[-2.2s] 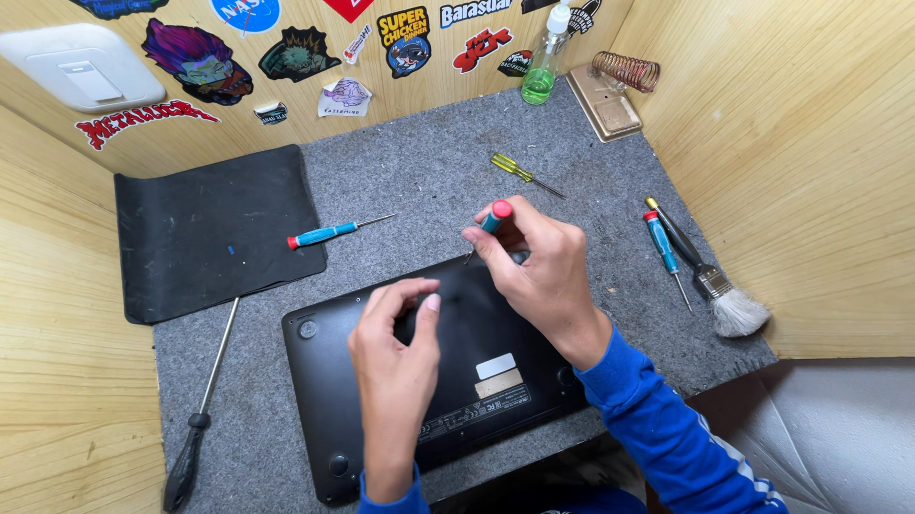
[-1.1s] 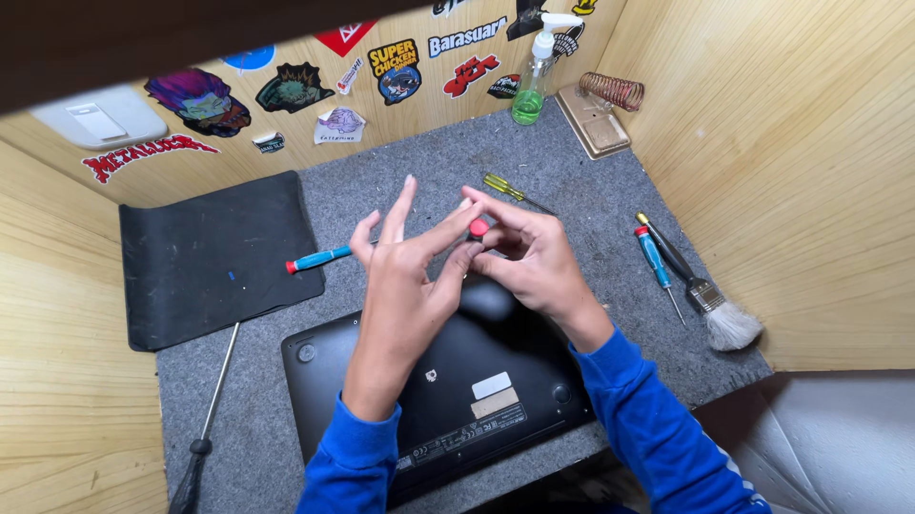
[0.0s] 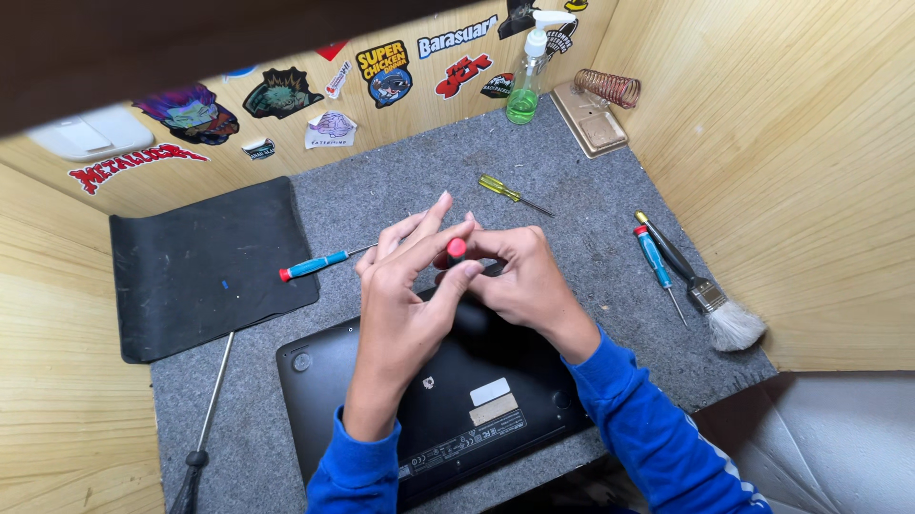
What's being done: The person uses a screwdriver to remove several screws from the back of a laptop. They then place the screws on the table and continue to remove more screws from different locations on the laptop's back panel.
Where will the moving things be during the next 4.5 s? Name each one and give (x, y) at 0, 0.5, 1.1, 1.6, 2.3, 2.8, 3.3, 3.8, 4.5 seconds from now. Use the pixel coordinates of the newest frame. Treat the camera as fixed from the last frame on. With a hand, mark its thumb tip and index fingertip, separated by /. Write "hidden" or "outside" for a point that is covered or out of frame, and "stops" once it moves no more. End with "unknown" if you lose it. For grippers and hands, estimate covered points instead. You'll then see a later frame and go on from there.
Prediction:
teal precision screwdriver with red cap: (456, 251) (452, 255) (447, 248) (457, 258) (796, 311) (802, 332) (591, 397) (562, 424) (550, 398)
left hand: (478, 264)/(473, 226) (474, 257)/(476, 230) (453, 258)/(462, 229) (480, 268)/(468, 212) (578, 353)/(579, 339) (601, 337)/(600, 346) (443, 397)/(447, 393) (441, 412)/(442, 403) (433, 419)/(436, 396)
right hand: (448, 271)/(453, 265) (435, 274)/(446, 265) (446, 274)/(446, 260) (458, 280)/(468, 275) (786, 306)/(766, 297) (799, 328)/(777, 322) (574, 401)/(565, 383) (542, 427)/(537, 418) (542, 403)/(535, 392)

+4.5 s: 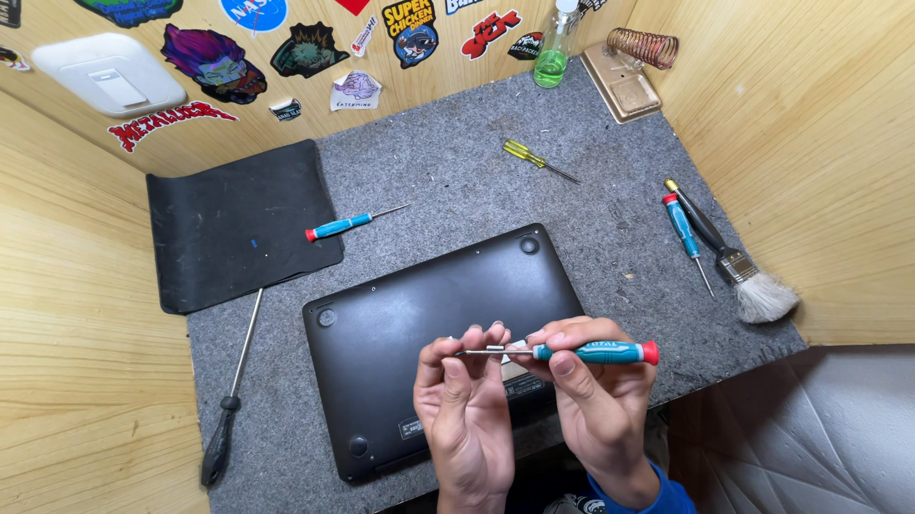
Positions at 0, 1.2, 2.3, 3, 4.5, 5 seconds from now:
teal precision screwdriver with red cap: (569, 351) (377, 269) (322, 253) (333, 257) (333, 254) (628, 150)
left hand: (452, 367)/(455, 346) (303, 403)/(308, 378) (346, 258)/(336, 241) (361, 261)/(352, 225) (360, 263)/(320, 199) (300, 269)/(290, 252)
right hand: (561, 355)/(555, 345) (355, 282)/(359, 280) (338, 264)/(348, 263) (354, 272)/(356, 272) (357, 275)/(354, 266) (631, 156)/(612, 158)

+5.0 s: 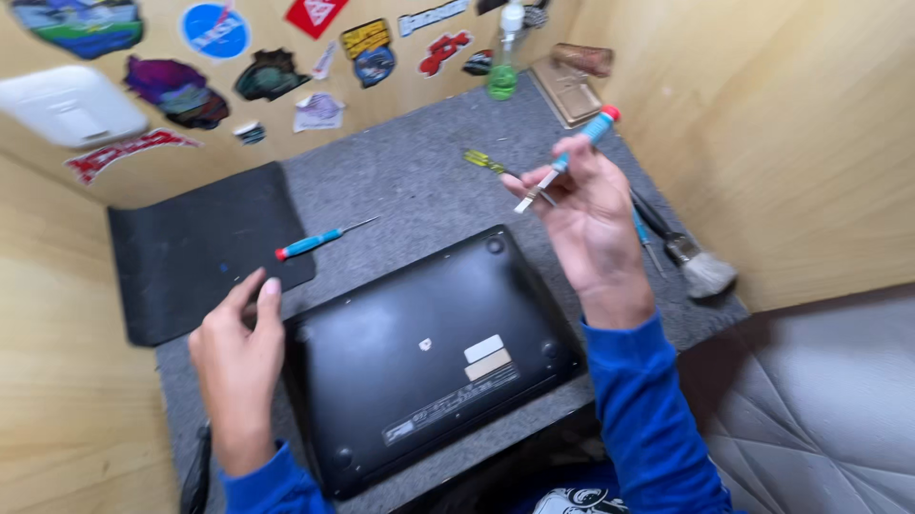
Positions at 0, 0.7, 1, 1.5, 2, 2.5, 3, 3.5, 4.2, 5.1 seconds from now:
teal precision screwdriver with red cap: (570, 154) (566, 250) (540, 269) (463, 342) (463, 338) (461, 323) (439, 353) (396, 283) (264, 247) (234, 269)
black laptop: (426, 351) (429, 315) (423, 320) (414, 327) stops
left hand: (276, 290)/(265, 276) (272, 326)/(229, 317) (276, 334)/(269, 316) (285, 350)/(281, 331) (332, 395)/(339, 380) (428, 400)/(424, 377) (406, 396)/(405, 405) (373, 389)/(322, 358) (325, 403)/(299, 381) (247, 268)/(239, 247)
right hand: (572, 159)/(558, 163) (566, 238)/(553, 262) (523, 280)/(513, 282) (440, 359)/(439, 347) (442, 355)/(438, 343) (446, 335)/(438, 326) (416, 377)/(412, 360) (374, 301)/(373, 289) (246, 270)/(253, 260) (241, 293)/(228, 291)

